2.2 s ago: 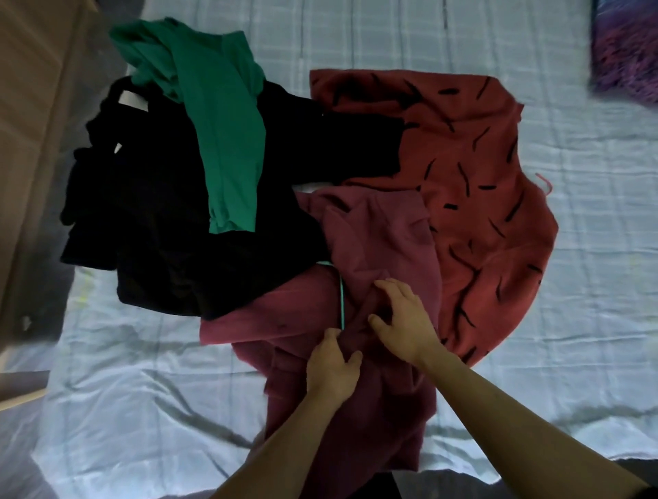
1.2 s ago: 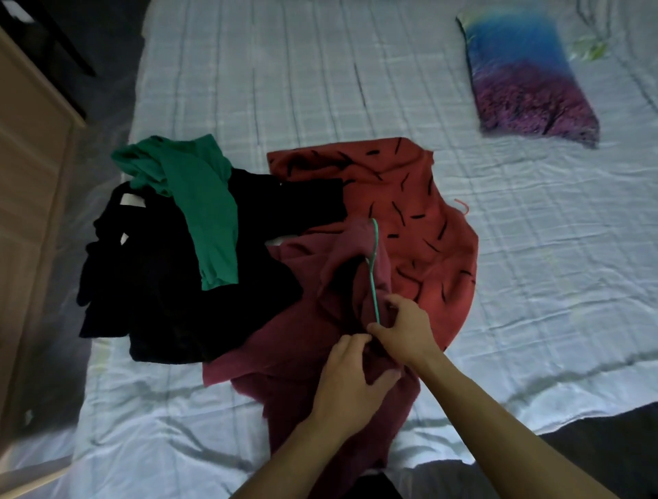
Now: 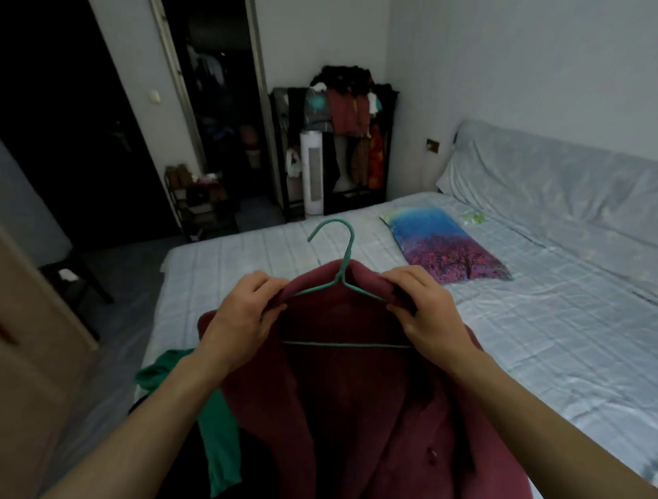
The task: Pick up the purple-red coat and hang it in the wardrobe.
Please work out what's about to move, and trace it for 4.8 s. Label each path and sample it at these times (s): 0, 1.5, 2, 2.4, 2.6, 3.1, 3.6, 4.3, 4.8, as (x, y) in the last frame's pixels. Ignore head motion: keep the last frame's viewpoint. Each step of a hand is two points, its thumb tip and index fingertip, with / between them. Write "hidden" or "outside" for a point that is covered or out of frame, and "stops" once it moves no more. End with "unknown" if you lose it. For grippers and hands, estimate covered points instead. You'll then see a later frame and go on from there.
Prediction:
purple-red coat on teal hanger: (355, 396) (284, 365) (257, 361) (247, 355) (242, 356) (245, 359) (256, 354) (253, 356) (241, 356)
left hand: (282, 305)/(290, 287) (189, 287)/(194, 260) (186, 286)/(194, 264) (163, 280)/(168, 257) (164, 284)/(168, 256) (159, 300)/(147, 269) (137, 296)/(135, 280) (186, 307)/(188, 289) (148, 277)/(150, 248)
right hand: (394, 310)/(382, 277) (351, 273)/(350, 260) (289, 317)/(310, 289) (294, 270)/(286, 231) (284, 264)/(278, 238) (289, 253)/(287, 238) (303, 255)/(301, 240) (288, 259)/(287, 243) (274, 253)/(276, 233)

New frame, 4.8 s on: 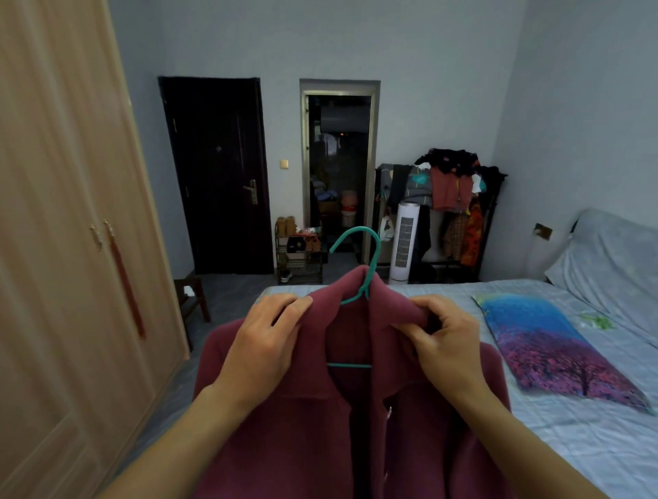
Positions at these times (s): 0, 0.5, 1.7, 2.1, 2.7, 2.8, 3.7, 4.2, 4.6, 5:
purple-red coat on teal hanger: (355, 406) (331, 423) hidden hidden hidden hidden hidden hidden hidden hidden
left hand: (298, 319)/(304, 297) (268, 312)/(273, 287) unknown

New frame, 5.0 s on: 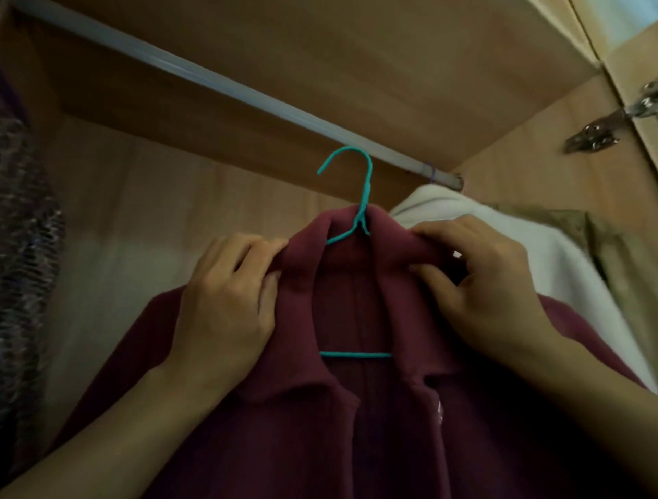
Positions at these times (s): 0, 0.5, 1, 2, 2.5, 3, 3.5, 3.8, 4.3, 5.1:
purple-red coat on teal hanger: (355, 391) (368, 242) (379, 248) (468, 303) (487, 414) stops
left hand: (271, 271)/(278, 245) (302, 178)/(310, 159) (322, 188)/(325, 176) (409, 250)/(397, 225) (399, 305)/(389, 281) (393, 453)/(378, 402) (378, 442)/(361, 392) (395, 484)/(370, 428) outside unknown
right hand: (416, 267)/(413, 234) (401, 174)/(397, 153) (399, 181)/(395, 169) (461, 262)/(456, 220) (461, 318)/(447, 274) (496, 411)/(482, 346) (505, 450)/(487, 377) outside/(482, 404) outside unknown

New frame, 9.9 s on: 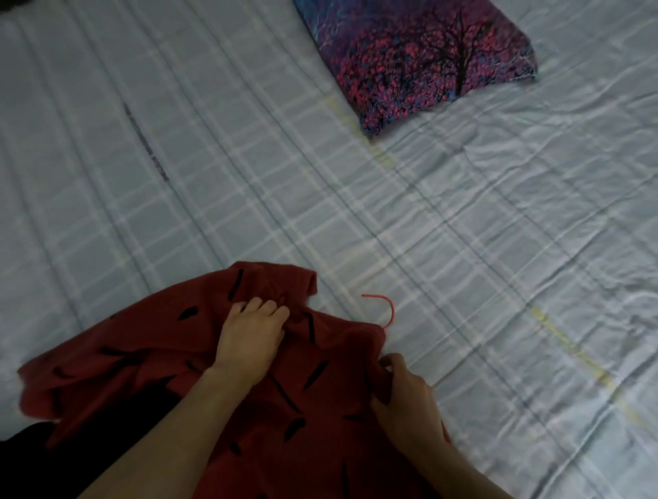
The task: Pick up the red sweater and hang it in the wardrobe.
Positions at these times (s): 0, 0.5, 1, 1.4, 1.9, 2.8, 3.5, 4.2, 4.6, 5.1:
red sweater with black dashes on orange hanger: (298, 406) (280, 408) outside hidden hidden hidden hidden hidden hidden hidden
left hand: (276, 339)/(280, 324) (138, 368)/(148, 344) unknown
right hand: (372, 395)/(378, 368) (381, 381)/(378, 367) unknown

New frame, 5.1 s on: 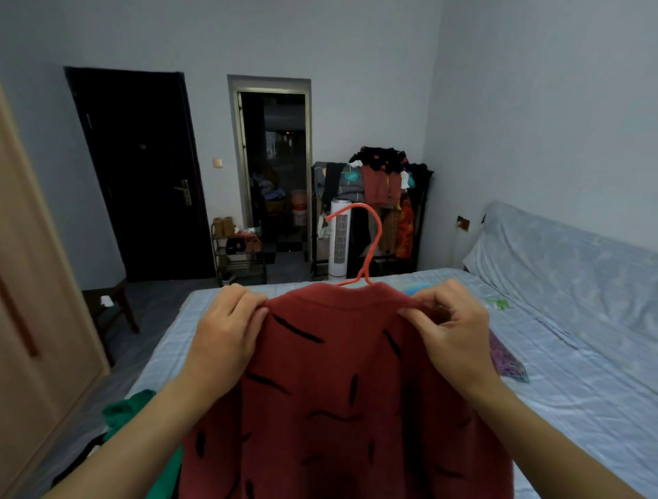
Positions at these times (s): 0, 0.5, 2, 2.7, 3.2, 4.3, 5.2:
red sweater with black dashes on orange hanger: (339, 401) (309, 384) hidden hidden hidden hidden hidden
left hand: (264, 305)/(263, 303) (215, 273)/(216, 272) unknown
right hand: (401, 306)/(413, 309) (405, 315)/(407, 315) outside unknown

